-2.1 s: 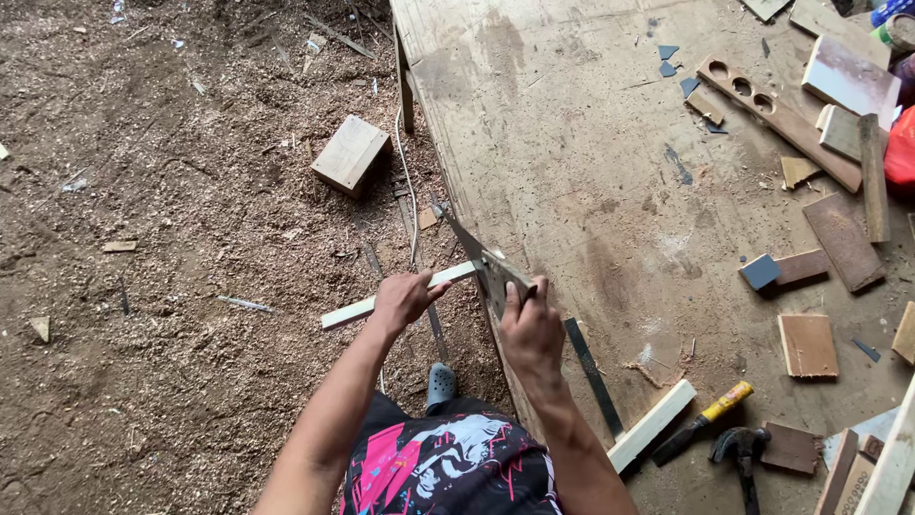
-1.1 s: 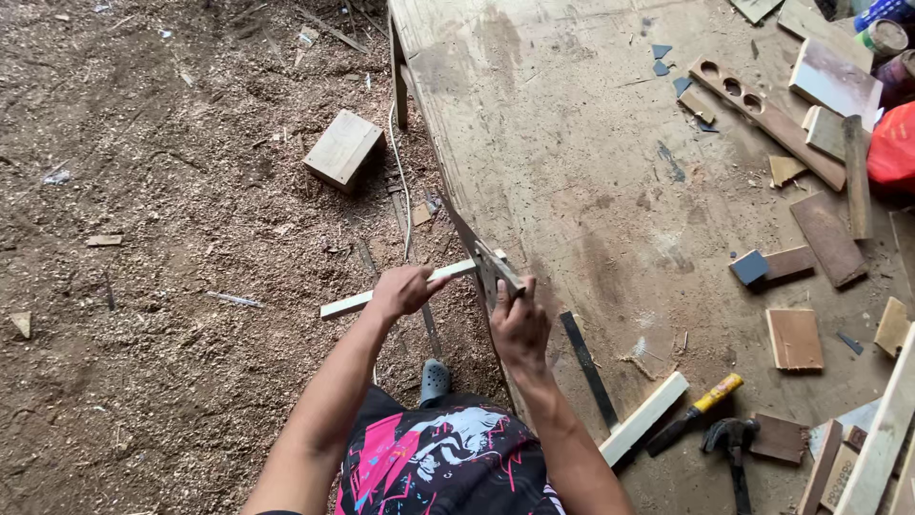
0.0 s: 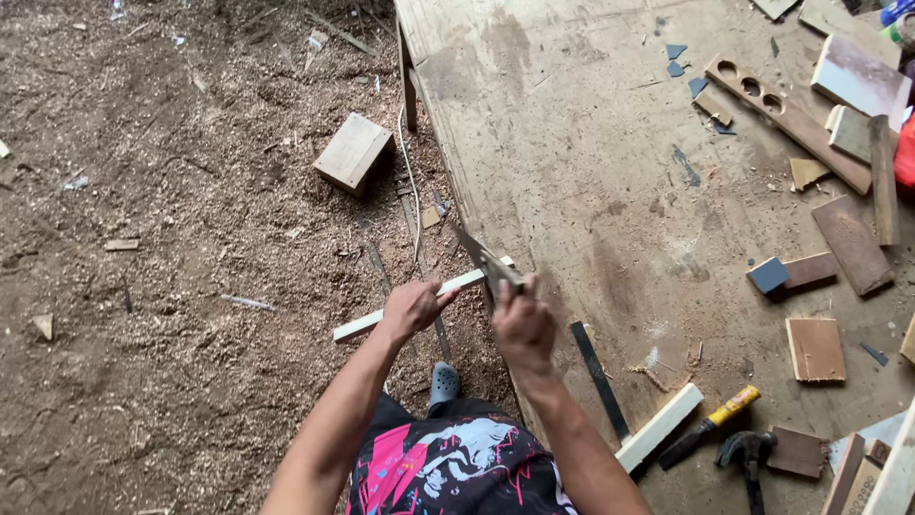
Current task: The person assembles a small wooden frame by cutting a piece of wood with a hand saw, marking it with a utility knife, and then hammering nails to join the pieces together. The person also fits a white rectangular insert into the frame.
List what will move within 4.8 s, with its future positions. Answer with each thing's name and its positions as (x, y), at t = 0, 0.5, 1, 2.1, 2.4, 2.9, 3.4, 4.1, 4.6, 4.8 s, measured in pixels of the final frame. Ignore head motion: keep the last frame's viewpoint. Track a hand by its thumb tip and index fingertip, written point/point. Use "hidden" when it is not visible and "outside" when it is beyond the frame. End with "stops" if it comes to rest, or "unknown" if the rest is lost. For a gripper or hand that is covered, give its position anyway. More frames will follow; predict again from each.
hand saw: (488, 263) (490, 270) (486, 266) (505, 282) (587, 283) (646, 311) (632, 301) stops
pale wood strip: (422, 299) (417, 296) (411, 296) (435, 297) (455, 300) (514, 273) (550, 275) (563, 291) (599, 333) (598, 366)
left hand: (456, 292)/(433, 298) (454, 289)/(431, 291) (448, 290)/(428, 290) (458, 293)/(452, 313) (481, 294)/(462, 320) (534, 295)/(527, 273) (565, 306)/(562, 288) (571, 321)/(571, 321) (584, 359)/(596, 358) (581, 377)/(587, 373)
right hand: (507, 278)/(518, 277) (514, 286)/(538, 263) (511, 282)/(519, 284) (523, 313)/(527, 316) (592, 328)/(601, 330) (575, 389)/(635, 357) (584, 343)/(593, 354) (585, 407)/(581, 416) (633, 412)/(640, 419) (616, 408)/(633, 416)

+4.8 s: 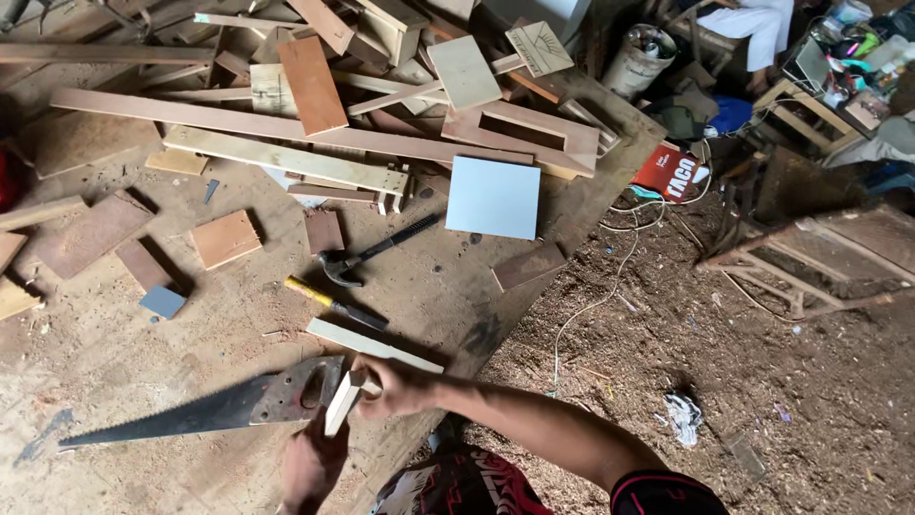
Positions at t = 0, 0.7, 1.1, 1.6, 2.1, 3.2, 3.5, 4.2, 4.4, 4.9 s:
pale wood strip: (326, 426) (313, 463) (275, 468) (343, 415) (362, 398) (267, 496) (256, 500) (252, 512) (254, 512) (253, 504)
pale wood strip: (375, 348) (375, 348) (375, 348) (385, 340) (384, 343) (258, 485) stops
small pale wood offcut: hidden hidden hidden (427, 329) (489, 262) stops
left hand: (342, 423)/(335, 415) (339, 445)/(338, 434) (315, 451)/(321, 431) (363, 404)/(356, 382) (365, 368)/(351, 368) (261, 489)/(237, 503) (256, 497)/(237, 500) stops
right hand: (356, 408)/(353, 386) (385, 420)/(368, 406) (415, 431)/(405, 412) (422, 337)/(422, 343) (422, 356)/(428, 321) outside/(299, 472) outside/(295, 488) outside/(305, 494) stops

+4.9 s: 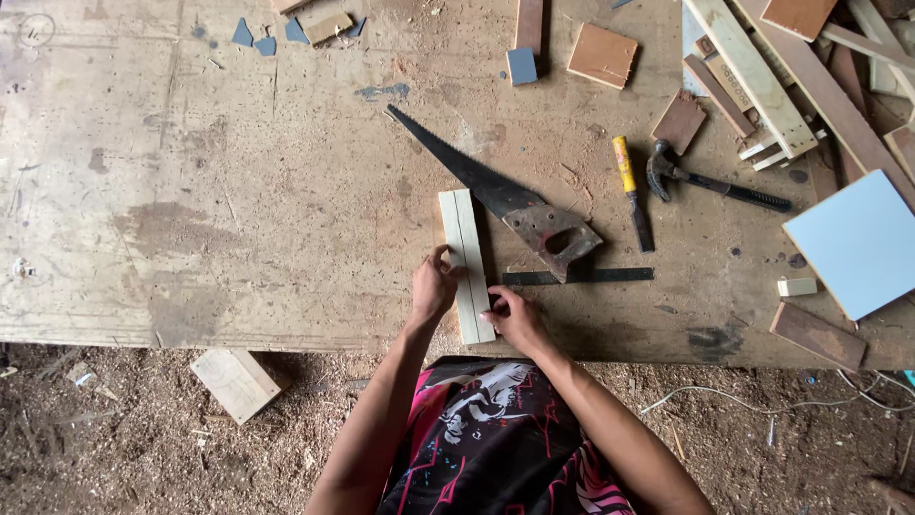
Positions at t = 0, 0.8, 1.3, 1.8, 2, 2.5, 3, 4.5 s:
pale wood strip: (457, 267) (459, 269) (505, 240) (442, 272) (429, 275) stops
pale wood strip: (475, 266) (470, 271) (509, 251) (442, 289) (429, 293) (426, 292) (426, 294) (432, 313)
yellow-handled chisel: (632, 192) (632, 192) (632, 192) (620, 184) (620, 185) (575, 211) (559, 229) (548, 260)
left hand: (462, 268)/(445, 249) (492, 267)/(447, 247) (528, 287)/(478, 237) (461, 303)/(445, 248) (442, 302)/(438, 259) (478, 286)/(474, 263) (477, 295)/(477, 266) (488, 295)/(484, 276)
right hand: (482, 318)/(488, 294) (482, 316)/(484, 300) (596, 238)/(589, 234) (603, 173)/(621, 162) (604, 171)/(618, 162) (592, 207)/(591, 196) (573, 216)/(563, 215) (548, 262)/(548, 252)

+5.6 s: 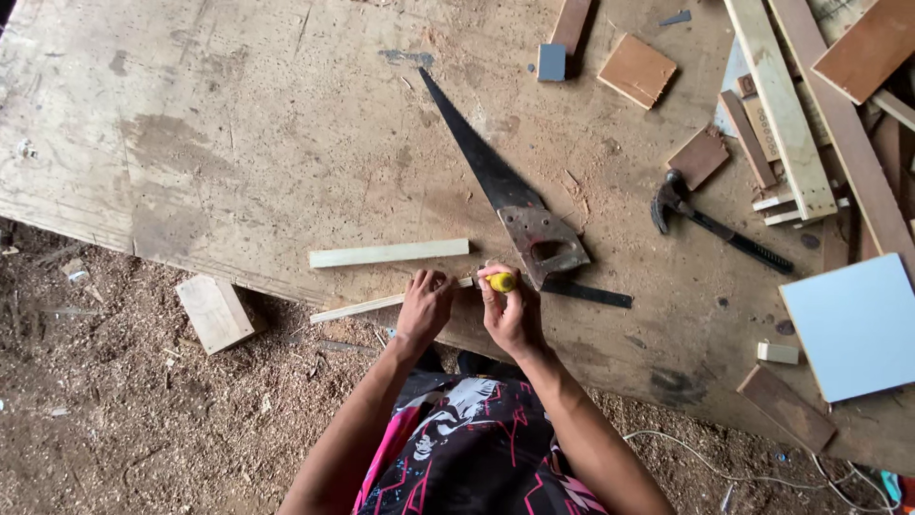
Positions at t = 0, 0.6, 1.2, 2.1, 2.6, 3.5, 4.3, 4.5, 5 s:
yellow-handled chisel: (493, 280) (531, 285) (510, 291) (502, 293) (484, 292) (507, 297) (518, 296) stops
left hand: (451, 297)/(455, 278) (457, 295)/(454, 277) (460, 292)/(459, 278) (462, 291)/(460, 277) (466, 304)/(461, 259) (450, 312)/(452, 294) (447, 306)/(453, 288) (450, 307)/(456, 291) (450, 308)/(458, 293)
right hand: (484, 282)/(487, 277) (544, 284)/(547, 274) (512, 292)/(518, 282) (499, 292)/(506, 283) (471, 295)/(480, 281) (507, 296)/(507, 289) (522, 294)/(526, 286) stops

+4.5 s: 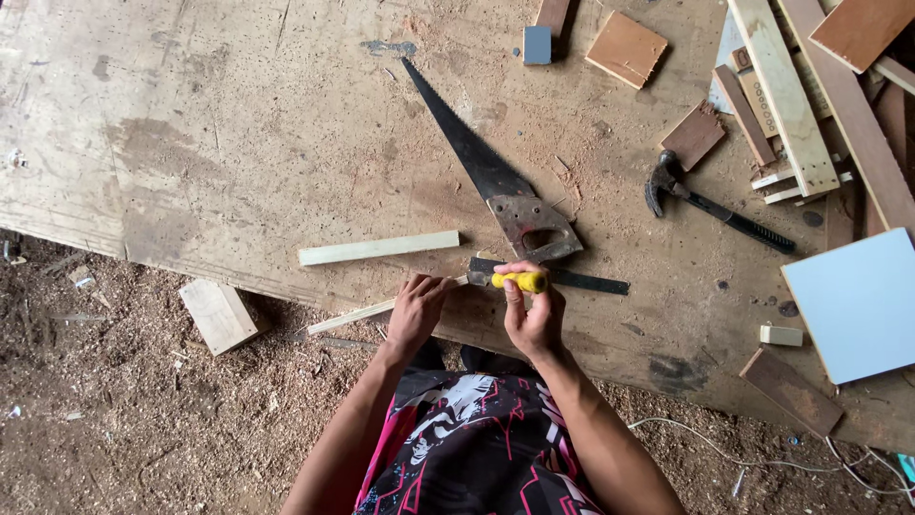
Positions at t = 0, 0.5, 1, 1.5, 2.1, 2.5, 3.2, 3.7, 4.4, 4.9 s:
pale wood strip: (387, 305) (387, 306) (387, 304) (390, 304) (390, 313) (388, 309) (385, 307) (379, 300) (385, 299) (398, 284)
yellow-handled chisel: (505, 280) (508, 280) (502, 280) (501, 283) (495, 286) (494, 283) (493, 279) (493, 296) (495, 302) (507, 300)
right hand: (509, 279)/(511, 269) (514, 276)/(516, 265) (500, 275)/(504, 268) (496, 276)/(499, 269) (484, 276)/(486, 270) (483, 277)/(486, 273) (489, 282)/(491, 276) (490, 295)/(491, 288) (492, 301)/(493, 294) (502, 296)/(503, 291)

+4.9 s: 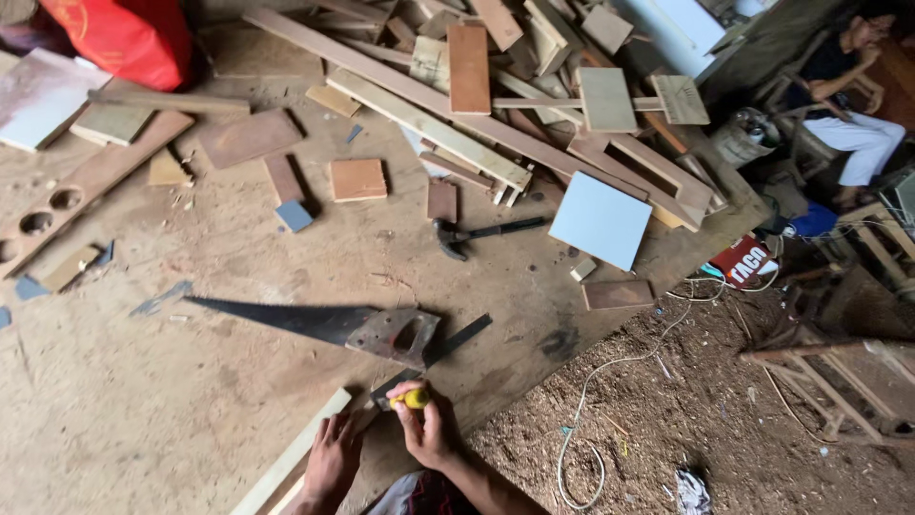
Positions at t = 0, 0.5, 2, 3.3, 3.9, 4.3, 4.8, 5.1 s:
pale wood strip: (307, 476) (295, 470) (343, 449) (374, 404) (370, 409) (383, 419) (371, 429) (356, 435)
yellow-handled chisel: (402, 399) (410, 381) (457, 374) (455, 368) (444, 346) (436, 348) stops
left hand: (361, 439)/(357, 412) (361, 420)/(366, 405) (403, 405)/(410, 397) (416, 374)/(388, 360) (379, 368)/(366, 369) (340, 394)/(359, 382) (274, 386)/(338, 370) (302, 368)/(336, 374)
right hand: (396, 399)/(394, 395) (408, 382)/(405, 376) (453, 376)/(452, 371) (457, 362)/(454, 357) (458, 334)/(451, 326) (447, 334)/(440, 328) stops

